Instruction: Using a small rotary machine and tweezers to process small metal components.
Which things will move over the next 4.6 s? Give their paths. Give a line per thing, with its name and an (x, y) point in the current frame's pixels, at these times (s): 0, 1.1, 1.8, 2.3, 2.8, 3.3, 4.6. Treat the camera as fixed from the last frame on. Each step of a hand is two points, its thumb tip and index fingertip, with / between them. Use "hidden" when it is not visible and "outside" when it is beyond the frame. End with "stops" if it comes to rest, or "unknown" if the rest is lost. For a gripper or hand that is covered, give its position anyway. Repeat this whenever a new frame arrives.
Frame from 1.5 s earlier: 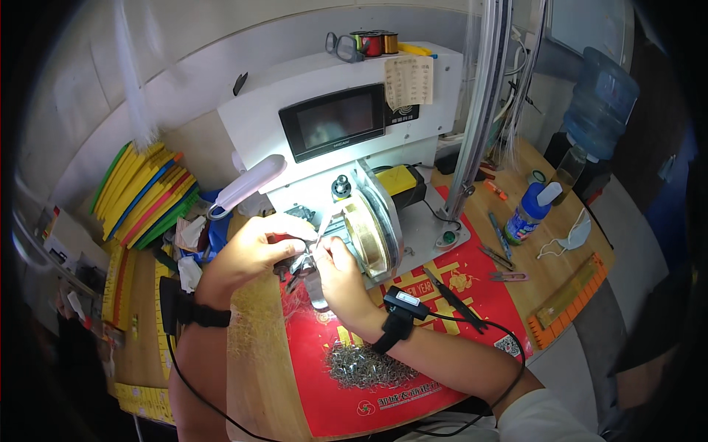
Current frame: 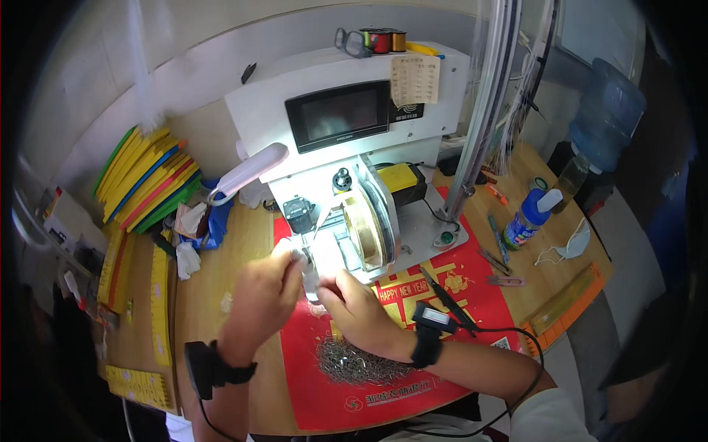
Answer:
thin metal pick: hidden (365, 291) (344, 307) stops
left hand: (299, 265)/(294, 269) (302, 293)/(301, 296) (301, 293)/(300, 297) (298, 292)/(300, 296) (300, 292)/(302, 296) (301, 292)/(303, 296) (309, 295)/(307, 300)
right hand: (324, 292)/(325, 285) (384, 305)/(369, 297) (389, 299)/(373, 287) (442, 240)/(445, 233) (434, 247)/(440, 236) stops

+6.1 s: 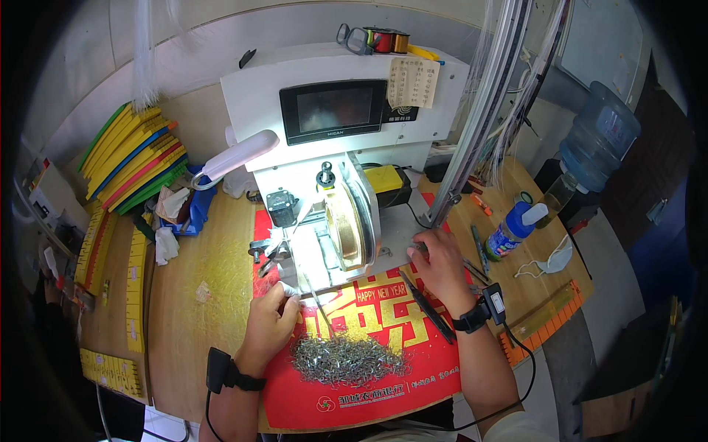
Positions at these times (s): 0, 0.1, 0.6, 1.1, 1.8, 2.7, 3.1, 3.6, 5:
black-handled tweezers tool: (427, 306) (427, 306) (427, 306) (427, 306) (427, 306) (423, 301) (436, 313) (440, 298) (374, 305)
right hand: (414, 251)/(420, 241) (414, 251)/(420, 241) (414, 251)/(419, 241) (414, 251)/(420, 240) (414, 251)/(419, 241) (425, 317)/(433, 301) (451, 334)/(451, 321) (438, 305)/(442, 291) (339, 307)/(344, 292)

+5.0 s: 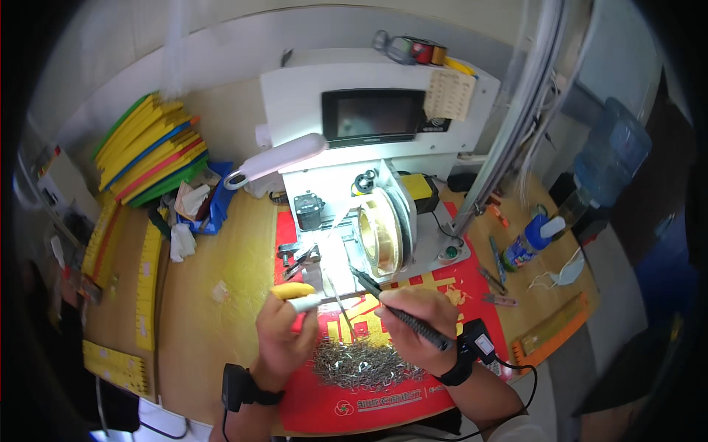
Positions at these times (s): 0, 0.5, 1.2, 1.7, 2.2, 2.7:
black-handled tweezers tool: (400, 312) (331, 295) (320, 289) stops
left hand: (317, 315)/(320, 307) (281, 256)/(287, 241) (279, 251)/(282, 241) (282, 252)/(284, 242) (277, 250)/(284, 237) (284, 252)/(288, 240)
right hand: (369, 314)/(379, 299) (347, 346)/(347, 329) (330, 329)/(325, 312) (333, 329)/(327, 311) stops

